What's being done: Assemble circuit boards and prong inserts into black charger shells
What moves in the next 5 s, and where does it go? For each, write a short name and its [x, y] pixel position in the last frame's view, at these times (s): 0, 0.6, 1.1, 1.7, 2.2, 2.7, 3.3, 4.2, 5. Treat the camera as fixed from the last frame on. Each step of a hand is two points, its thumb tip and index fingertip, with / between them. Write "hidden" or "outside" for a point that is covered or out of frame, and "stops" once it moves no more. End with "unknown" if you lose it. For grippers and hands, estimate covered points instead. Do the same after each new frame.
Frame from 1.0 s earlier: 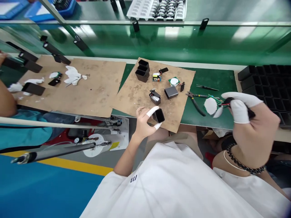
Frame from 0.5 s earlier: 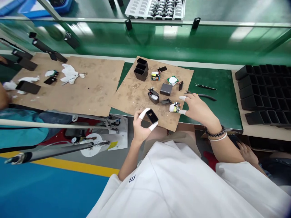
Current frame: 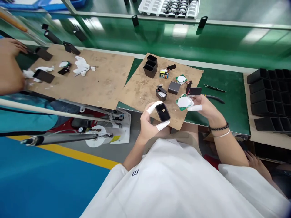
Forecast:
black charger shell: [163, 113] [167, 120] [169, 122] [169, 123] [170, 124] [172, 127] [171, 118] [176, 113] [180, 108]
circuit board with white pad and wired black prong cap: [185, 102] [180, 122] [182, 124] [180, 123] [181, 125] [180, 129] [177, 118] [181, 111] [185, 110]
left hand: [169, 120]/[162, 103] [176, 128]/[175, 105] [179, 131]/[180, 108] [178, 131]/[180, 109] [180, 132]/[181, 111] [179, 135]/[180, 112] [176, 124]/[175, 110] [178, 116]/[178, 105] [171, 120]/[165, 108]
right hand: [185, 109]/[183, 100] [181, 131]/[180, 110] [183, 141]/[179, 111] [178, 136]/[178, 111] [182, 135]/[181, 114] [182, 136]/[181, 122] [188, 108]/[186, 109] [183, 112]/[181, 108] [177, 114]/[178, 112]

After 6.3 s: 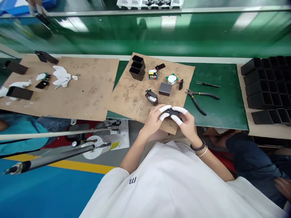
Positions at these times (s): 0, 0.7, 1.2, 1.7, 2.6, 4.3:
black charger shell: [171, 113] [170, 115] [171, 115] [173, 111] [155, 120] [192, 8]
left hand: [166, 113]/[171, 107] [166, 115]/[169, 107] [168, 116]/[170, 111] [166, 124]/[157, 108] [152, 116]/[161, 113] [140, 85]/[131, 77]
right hand: [171, 116]/[171, 110] [171, 117]/[170, 111] [172, 119]/[169, 116] [172, 112]/[177, 109] [181, 106]/[183, 105] [166, 79]/[170, 74]

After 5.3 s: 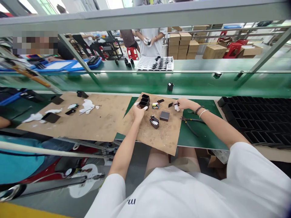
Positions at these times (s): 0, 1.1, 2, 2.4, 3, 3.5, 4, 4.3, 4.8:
black charger shell: hidden [179, 149] [189, 163] [183, 148] [172, 139] [169, 133] [164, 129] [162, 129] [166, 131]
circuit board with white pad and wired black prong cap: [177, 107] [192, 154] [196, 161] [183, 145] [175, 135] hidden hidden hidden hidden
right hand: [176, 109]/[175, 108] [192, 154]/[189, 133] [194, 154]/[188, 143] [180, 152]/[177, 126] [175, 133]/[174, 129] [171, 132]/[173, 131] [172, 134]/[172, 130] [170, 135]/[169, 132] [168, 136]/[171, 134]

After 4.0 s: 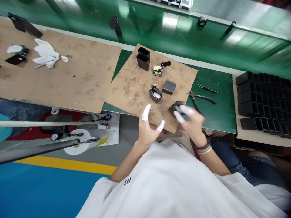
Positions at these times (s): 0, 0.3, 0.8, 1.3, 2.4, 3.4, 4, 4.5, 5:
black charger shell: [176, 110] [174, 110] [179, 113] [186, 120] [184, 125] [214, 45] [215, 36] stops
black charger shell: [143, 62] [143, 62] [143, 62] [143, 62] [143, 62] [143, 62] [141, 64] [141, 82] [149, 88]
circuit board with yellow transformer and wired black prong cap: [158, 71] [158, 71] [158, 71] [158, 71] [158, 71] [158, 71] [157, 70] [163, 69] [203, 101]
left hand: [162, 120]/[152, 104] [155, 121]/[148, 110] [168, 123]/[163, 109] [182, 121]/[177, 107] [178, 124]/[170, 109] [162, 101]/[161, 90] [143, 69]/[144, 67] [148, 88]/[139, 73] [158, 97]/[144, 78]
right hand: [178, 113]/[179, 109] [176, 113]/[176, 110] [172, 114]/[175, 111] [186, 111]/[182, 112] [190, 113]/[187, 113] [205, 49]/[210, 45] [157, 72]/[158, 65] [162, 68]/[160, 69] [203, 102]/[190, 102]

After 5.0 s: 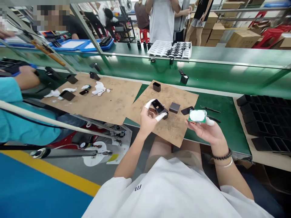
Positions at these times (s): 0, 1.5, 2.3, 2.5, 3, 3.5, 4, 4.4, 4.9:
black charger shell: [157, 107] [181, 138] [182, 137] [182, 138] [183, 140] [182, 140] [182, 140] [186, 142] [189, 143]
circuit board with yellow transformer and wired black prong cap: [198, 116] [194, 142] [189, 139] [189, 140] [194, 143] [192, 143] [193, 142] [199, 145] [202, 147]
left hand: [163, 113]/[155, 100] [189, 148]/[188, 125] [185, 147]/[183, 125] [187, 149]/[185, 126] [191, 148]/[190, 127] [191, 151]/[189, 128] [191, 151]/[190, 128] [194, 153]/[193, 129] [197, 155]/[197, 131]
right hand: [198, 116]/[189, 117] [190, 151]/[194, 132] [185, 148]/[190, 135] [186, 150]/[192, 136] [193, 155]/[198, 137] [192, 154]/[198, 136] [194, 155]/[197, 137] [198, 155]/[199, 137] [197, 157]/[200, 137]

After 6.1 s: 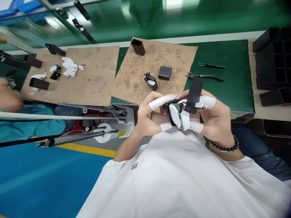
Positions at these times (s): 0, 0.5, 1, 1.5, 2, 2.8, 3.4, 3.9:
black charger shell: [170, 113] [169, 121] [170, 98] [170, 92] [178, 85] [167, 98] [169, 99] [162, 101]
circuit board with yellow transformer and wired black prong cap: [176, 116] [168, 113] [174, 94] hidden hidden hidden hidden hidden
left hand: [179, 125]/[174, 97] [165, 133]/[167, 117] [174, 103]/[169, 89] [160, 106]/[150, 95] [154, 106]/[148, 98] [174, 103]/[162, 88] [178, 107]/[162, 88] [164, 109]/[157, 93]
right hand: [177, 124]/[181, 110] [183, 109]/[184, 94] [177, 97]/[172, 95] [171, 94]/[170, 91] [173, 93]/[173, 89] [171, 94]/[169, 96] [176, 95]/[172, 97] [175, 91]/[175, 94]

